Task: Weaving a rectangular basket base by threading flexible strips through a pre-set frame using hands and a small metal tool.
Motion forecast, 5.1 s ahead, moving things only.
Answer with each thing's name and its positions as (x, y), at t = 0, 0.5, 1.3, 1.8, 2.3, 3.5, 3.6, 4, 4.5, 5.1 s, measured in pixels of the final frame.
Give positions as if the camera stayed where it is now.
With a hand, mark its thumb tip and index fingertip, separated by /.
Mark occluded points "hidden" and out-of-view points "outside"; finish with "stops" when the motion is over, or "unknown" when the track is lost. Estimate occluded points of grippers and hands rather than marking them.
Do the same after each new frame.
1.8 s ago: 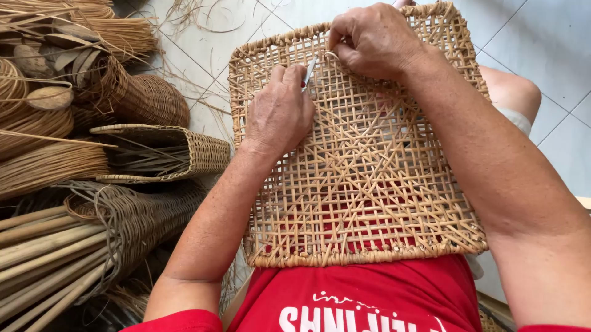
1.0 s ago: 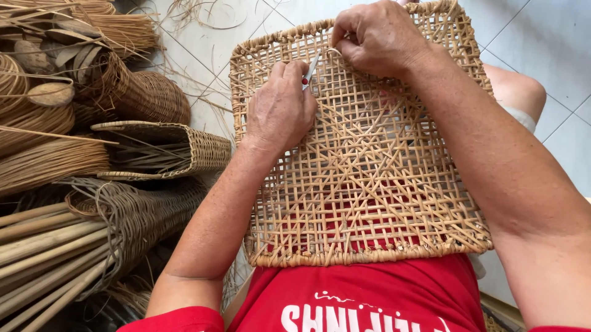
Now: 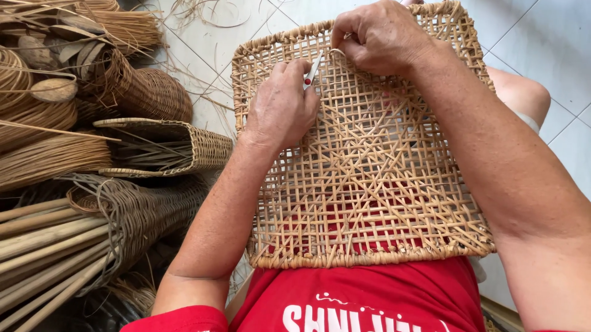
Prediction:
red-handled scissors: (307, 80) (307, 85) (307, 52) (311, 57) (298, 60) (322, 47) (325, 45) (324, 44) (318, 43) (315, 28)
left hand: (313, 84)/(308, 67) (309, 92)/(307, 73) (312, 59)/(309, 53) (331, 79)/(310, 61) (289, 58)/(283, 69) (317, 45)/(308, 49) (315, 40)/(313, 48) (315, 39)/(307, 49) (313, 43)/(307, 51) (313, 42)/(312, 42)
right hand: (346, 43)/(336, 47) (343, 45)/(335, 49) (344, 43)/(337, 48) (342, 41)/(338, 45) (342, 42)/(335, 48) (340, 43)/(328, 48) (340, 43)/(328, 47) (333, 47)/(335, 47) (343, 43)/(335, 45) (343, 40)/(334, 43)

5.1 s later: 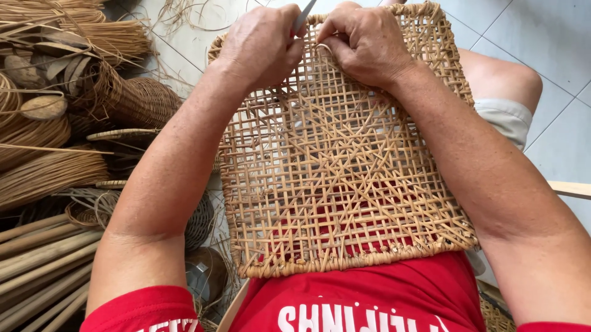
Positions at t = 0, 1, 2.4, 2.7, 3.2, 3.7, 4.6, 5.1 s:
red-handled scissors: (298, 23) (294, 55) (302, 49) (272, 82) (300, 53) (295, 59) (294, 59) (293, 64)
left hand: (296, 38)/(296, 37) (266, 58)/(260, 80) (282, 58)/(279, 69) (277, 59)/(281, 65) (281, 64)/(278, 81) (293, 58)/(282, 75) (292, 64)/(277, 72) (290, 59)/(276, 80)

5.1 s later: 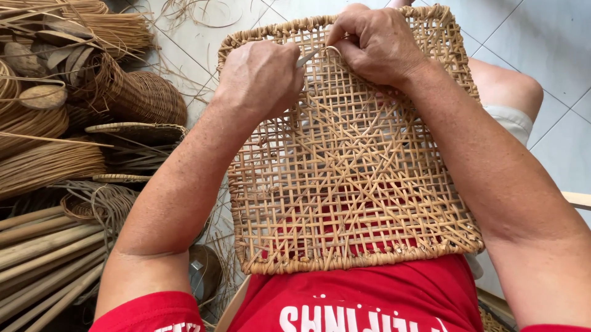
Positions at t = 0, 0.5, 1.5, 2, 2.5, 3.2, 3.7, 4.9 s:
red-handled scissors: (301, 62) (306, 53) (276, 76) (308, 52) (306, 56) (307, 58) (305, 59) (311, 42)
left hand: (299, 57)/(283, 77) (287, 50)/(280, 69) (280, 53)/(282, 61) (290, 64)/(286, 80) (301, 60)/(290, 77) (300, 63)/(291, 77) (302, 59)/(291, 73) (315, 41)/(306, 47)

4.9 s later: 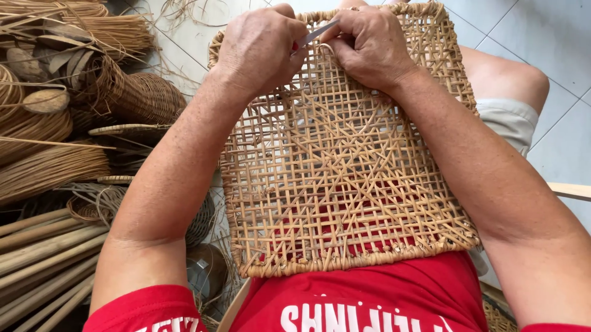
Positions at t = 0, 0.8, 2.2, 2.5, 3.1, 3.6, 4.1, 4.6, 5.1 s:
red-handled scissors: (303, 41) (310, 32) (313, 32) (313, 30) (307, 30) (304, 25) (292, 28) (279, 64) (295, 134)
thin rattan weaving strip: (325, 45) (326, 45) (326, 46) (326, 46) (325, 33) (316, 36) (316, 39) (318, 36) (317, 32)
left hand: (307, 41)/(299, 47) (295, 35)/(293, 43) (299, 32)/(295, 38) (302, 30)/(297, 43) (298, 34)/(295, 44) (298, 34)/(294, 40) (292, 46)/(283, 53) (285, 81)/(277, 76) (303, 51)/(299, 31)
right hand: (334, 39)/(323, 40) (335, 39)/(323, 42) (332, 37)/(321, 41) (333, 38)/(324, 41) (333, 20)/(348, 31) (318, 34)/(326, 17) (320, 48)/(316, 44) (322, 45)/(318, 41) (325, 43)/(319, 40)

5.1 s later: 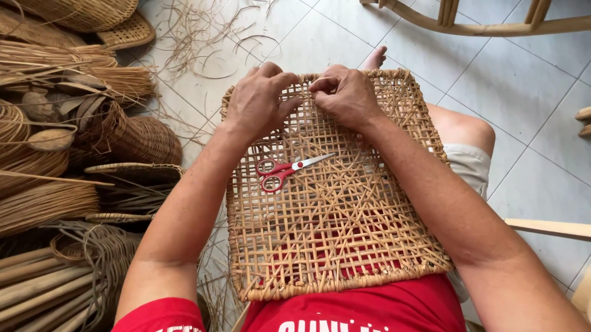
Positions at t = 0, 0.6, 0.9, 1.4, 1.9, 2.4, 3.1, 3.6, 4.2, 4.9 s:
thin rattan weaving strip: (310, 87) (307, 90) (303, 92) (294, 90) (268, 63) (255, 59) (274, 71) (273, 72) (268, 60) (262, 58)
left hand: (299, 101)/(295, 86) (305, 94)/(298, 93) (290, 84)/(286, 89) (274, 77)/(277, 83) (232, 34)/(234, 39) (201, 21)/(206, 26) (289, 85)/(281, 88) (288, 75)/(286, 81) (291, 76)/(284, 80) (273, 66)/(270, 72)
right hand: (316, 96)/(311, 93) (317, 93)/(311, 95) (318, 90)/(310, 96) (318, 93)/(322, 102) (318, 99)/(320, 102) (315, 102)/(310, 103) (328, 109)/(321, 108) (328, 110)/(320, 104) (384, 82)/(372, 76) (372, 90)/(356, 84)

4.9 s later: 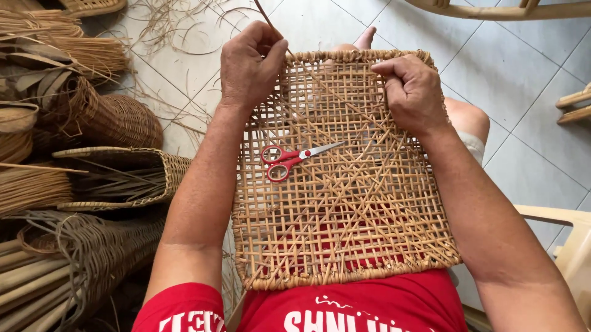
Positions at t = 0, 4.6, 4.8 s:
rectangular woven rattan panel: (344, 170) (330, 170) (330, 170)
thin rattan weaving strip: (273, 30) (298, 33) (299, 43)
left hand: (285, 41)/(281, 47) (275, 10)/(268, 25) (283, 30)/(276, 41)
right hand: (391, 78)/(373, 69) (310, 48)/(315, 45) (309, 51)/(313, 46)

